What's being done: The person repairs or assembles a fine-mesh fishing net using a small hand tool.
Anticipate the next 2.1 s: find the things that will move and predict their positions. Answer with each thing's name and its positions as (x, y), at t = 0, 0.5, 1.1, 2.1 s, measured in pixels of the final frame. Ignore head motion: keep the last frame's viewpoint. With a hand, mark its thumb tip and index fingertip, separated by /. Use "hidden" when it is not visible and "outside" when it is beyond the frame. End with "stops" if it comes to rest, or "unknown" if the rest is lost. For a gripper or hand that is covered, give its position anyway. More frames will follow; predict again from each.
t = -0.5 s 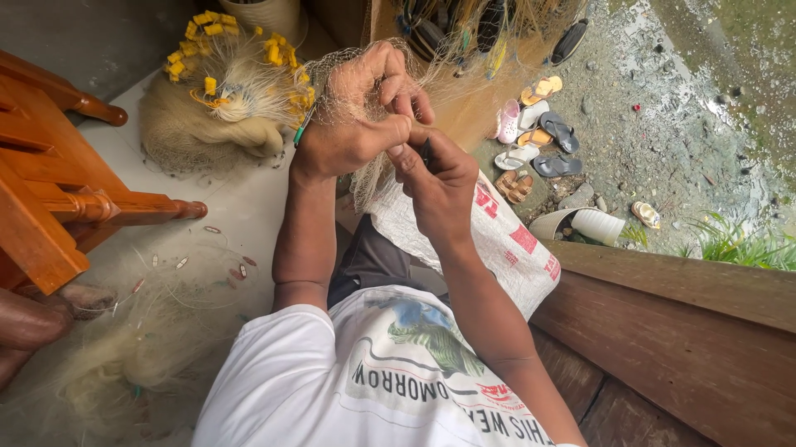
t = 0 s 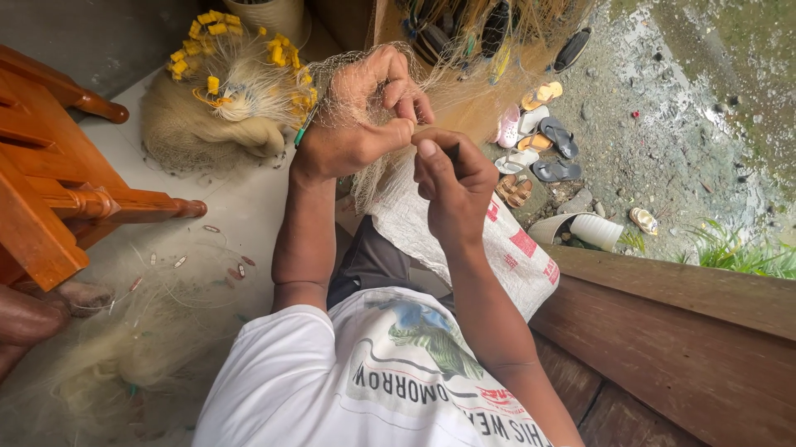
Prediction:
fine-mesh fishing net: (363, 109) (361, 112) (352, 120) (371, 124)
left hand: (401, 114)/(382, 107) (394, 123)/(380, 104) (388, 134)/(370, 119) (412, 140)/(389, 120)
right hand: (424, 146)/(417, 139) (387, 167)/(380, 164) (380, 189)/(369, 186) (458, 142)/(441, 130)

